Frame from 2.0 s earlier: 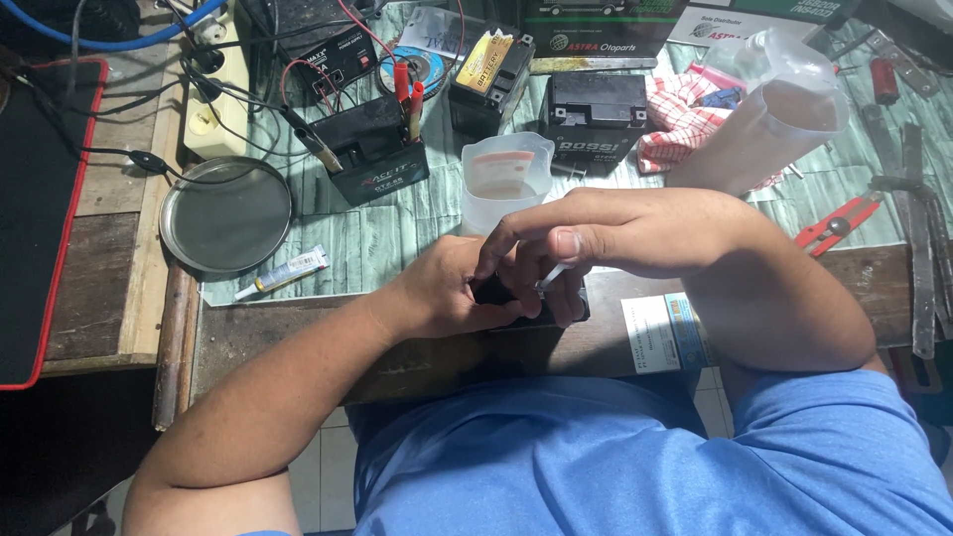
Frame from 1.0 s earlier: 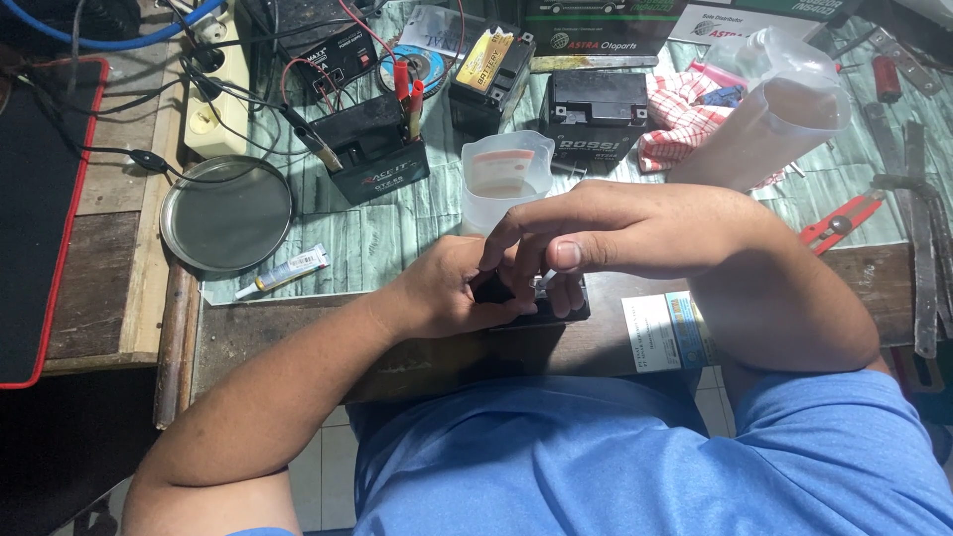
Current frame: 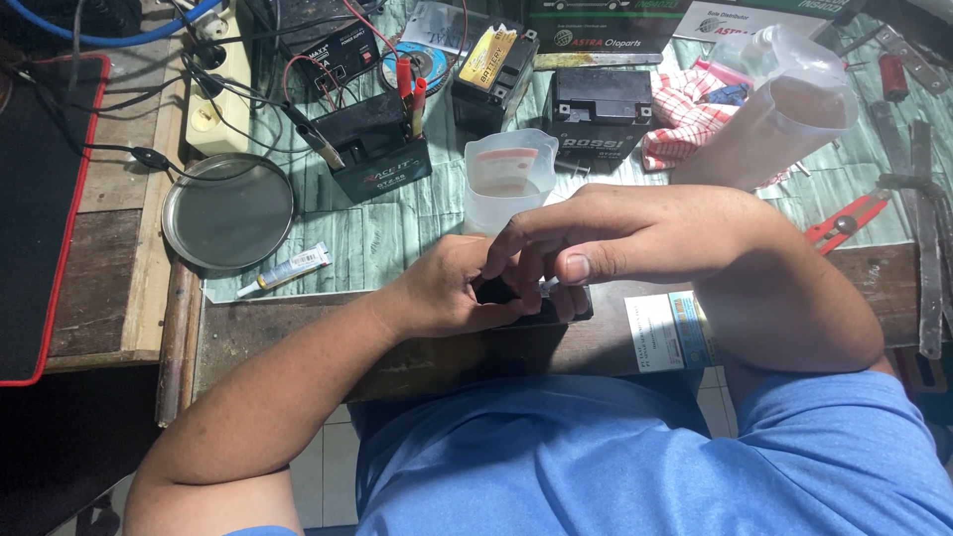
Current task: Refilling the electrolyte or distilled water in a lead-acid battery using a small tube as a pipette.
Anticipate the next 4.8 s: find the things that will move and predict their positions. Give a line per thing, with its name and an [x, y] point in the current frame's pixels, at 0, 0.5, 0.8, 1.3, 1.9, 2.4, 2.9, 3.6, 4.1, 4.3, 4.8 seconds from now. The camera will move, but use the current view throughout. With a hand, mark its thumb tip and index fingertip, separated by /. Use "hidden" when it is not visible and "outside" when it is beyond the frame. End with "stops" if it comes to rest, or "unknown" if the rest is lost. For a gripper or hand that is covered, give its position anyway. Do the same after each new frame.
thin clear plastic syringe: [546, 286] [544, 288] [542, 287] [580, 266] [558, 148] [539, 162] [539, 168] [571, 149] [597, 209] [584, 274] [532, 287]
left hand: [529, 310]/[530, 296] [531, 309]/[527, 296] [530, 308]/[524, 295] [514, 308]/[504, 280] [503, 300]/[482, 290] [493, 305]/[481, 290] [494, 308]/[482, 293] [489, 296]/[481, 285] [487, 286]/[482, 280] stops
right hand: [564, 270]/[501, 289] [563, 266]/[504, 291] [564, 267]/[507, 292] [658, 207]/[543, 224] [648, 82]/[550, 96] [587, 127]/[534, 126] [568, 148]/[549, 130] [589, 153]/[582, 127] [643, 210]/[641, 228] [604, 263]/[619, 284] [557, 303]/[536, 298]

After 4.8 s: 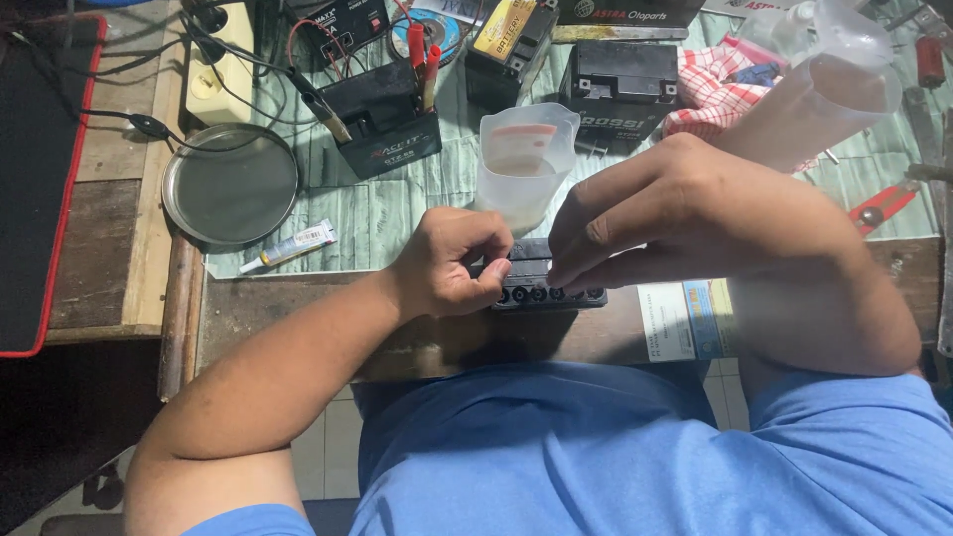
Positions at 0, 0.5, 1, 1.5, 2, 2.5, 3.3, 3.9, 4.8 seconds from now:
thin clear plastic syringe: [549, 272] [534, 284] [536, 292] [545, 296] [545, 295] [543, 294] [570, 265] [565, 274] [559, 275]
left hand: [503, 265]/[497, 264] [511, 265]/[498, 265] [537, 301]/[529, 279] [541, 305]/[533, 284] stops
right hand: [576, 289]/[554, 283] [564, 288]/[534, 291] [571, 302]/[543, 307] [571, 305]/[543, 299] [570, 295]/[550, 292] [564, 298]/[543, 294] [603, 271]/[592, 248] [590, 278]/[600, 264] [594, 286]/[592, 263]

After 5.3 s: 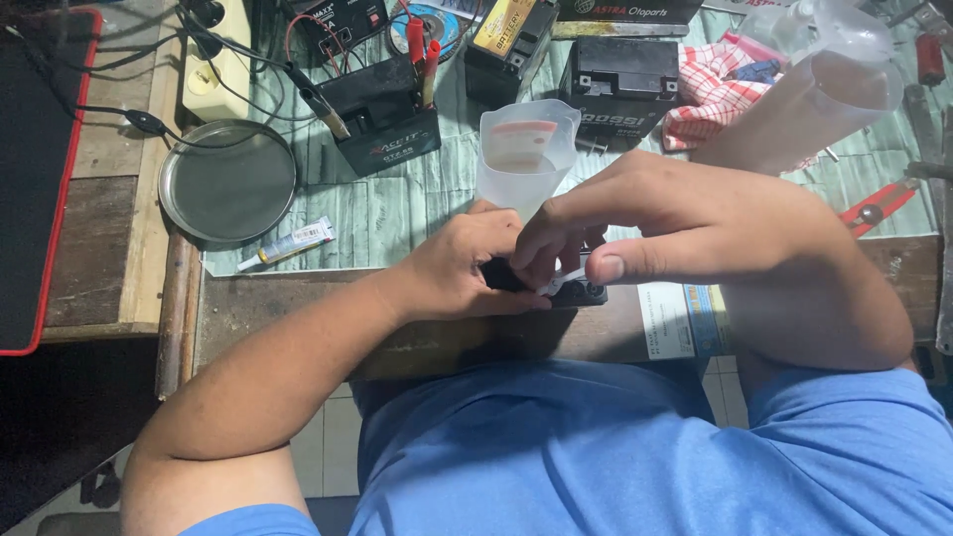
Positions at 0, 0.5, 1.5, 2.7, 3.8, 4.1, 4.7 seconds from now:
thin clear plastic syringe: [558, 281] [568, 282] [581, 276] [568, 136] [612, 204] [572, 268] [549, 285]
left hand: [544, 306]/[523, 284] [548, 307]/[521, 285] [536, 323]/[521, 237] [488, 289]/[488, 256] [482, 283]/[487, 258] [485, 288]/[490, 262] [486, 293]/[494, 270]
right hand: [591, 268]/[526, 281] [611, 273]/[522, 282] [660, 245]/[543, 268] [609, 92]/[594, 56] [617, 273]/[638, 241] [573, 273]/[579, 265] [564, 289]/[557, 283]

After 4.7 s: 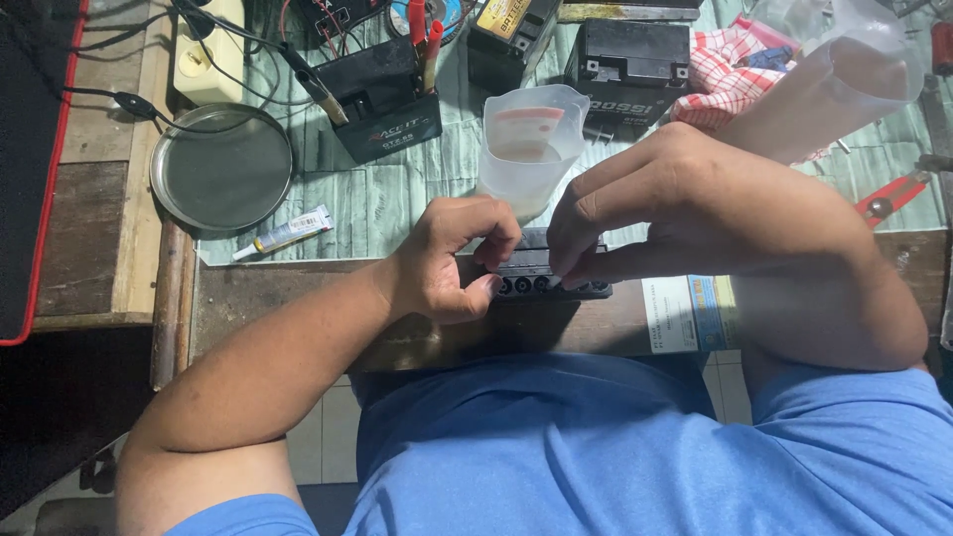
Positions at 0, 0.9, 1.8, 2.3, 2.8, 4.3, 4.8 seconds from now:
thin clear plastic syringe: [555, 277] [551, 273] [554, 282] hidden hidden [580, 255] [569, 264]
left hand: [489, 284]/[497, 261] [510, 283]/[504, 262] [516, 288]/[514, 265] [544, 291]/[555, 257] [549, 301]/[556, 256] stops
right hand: [571, 282]/[564, 276] [559, 267]/[554, 264] [578, 287]/[566, 285] [580, 301]/[550, 292] [576, 300]/[555, 285] [618, 268]/[608, 241] [607, 284]/[614, 258]

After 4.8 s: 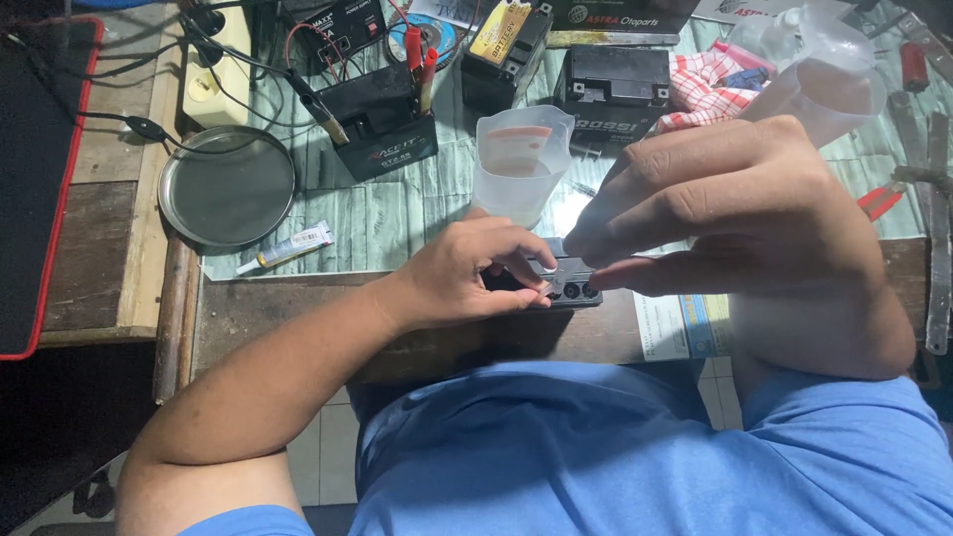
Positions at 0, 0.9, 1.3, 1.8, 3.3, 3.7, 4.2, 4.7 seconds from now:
left hand: [545, 304]/[548, 270] [543, 308]/[542, 272] [544, 303]/[533, 278] [543, 302]/[542, 274] [542, 299]/[540, 276] [540, 301]/[535, 279] [544, 301]/[524, 287] [544, 303]/[538, 281]
right hand: [590, 287]/[596, 263] [596, 306]/[558, 244] [596, 315]/[538, 268] [606, 314]/[545, 283] [583, 305]/[514, 232] [581, 305]/[511, 236] [601, 266]/[487, 215] [596, 253]/[484, 224]

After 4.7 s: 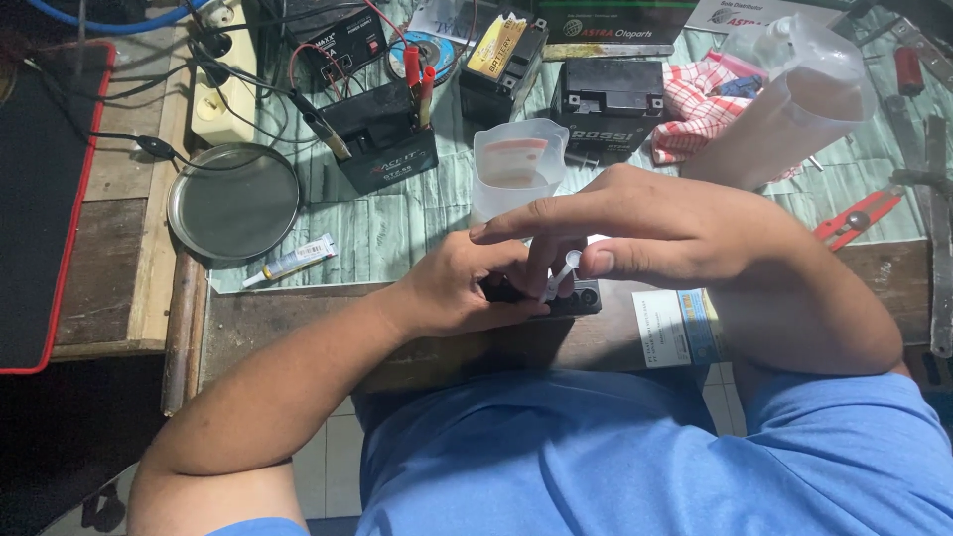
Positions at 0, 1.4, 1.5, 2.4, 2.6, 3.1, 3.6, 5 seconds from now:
thin clear plastic syringe: [561, 275] [614, 229] [646, 203] [580, 151] [572, 160] [554, 172] [552, 166] hidden
left hand: [543, 311]/[537, 289] [536, 296]/[528, 263] [518, 278]/[507, 256] [521, 283]/[513, 267] [523, 283]/[514, 267] [522, 286]/[515, 268] [524, 290]/[516, 280] [497, 257]/[494, 262]
right hand: [587, 263]/[481, 236] [735, 162]/[561, 190] [830, 99]/[616, 129] [682, 117]/[609, 83] [657, 152]/[595, 99] [622, 177]/[588, 110] [610, 171]/[587, 103] [615, 271]/[631, 267]

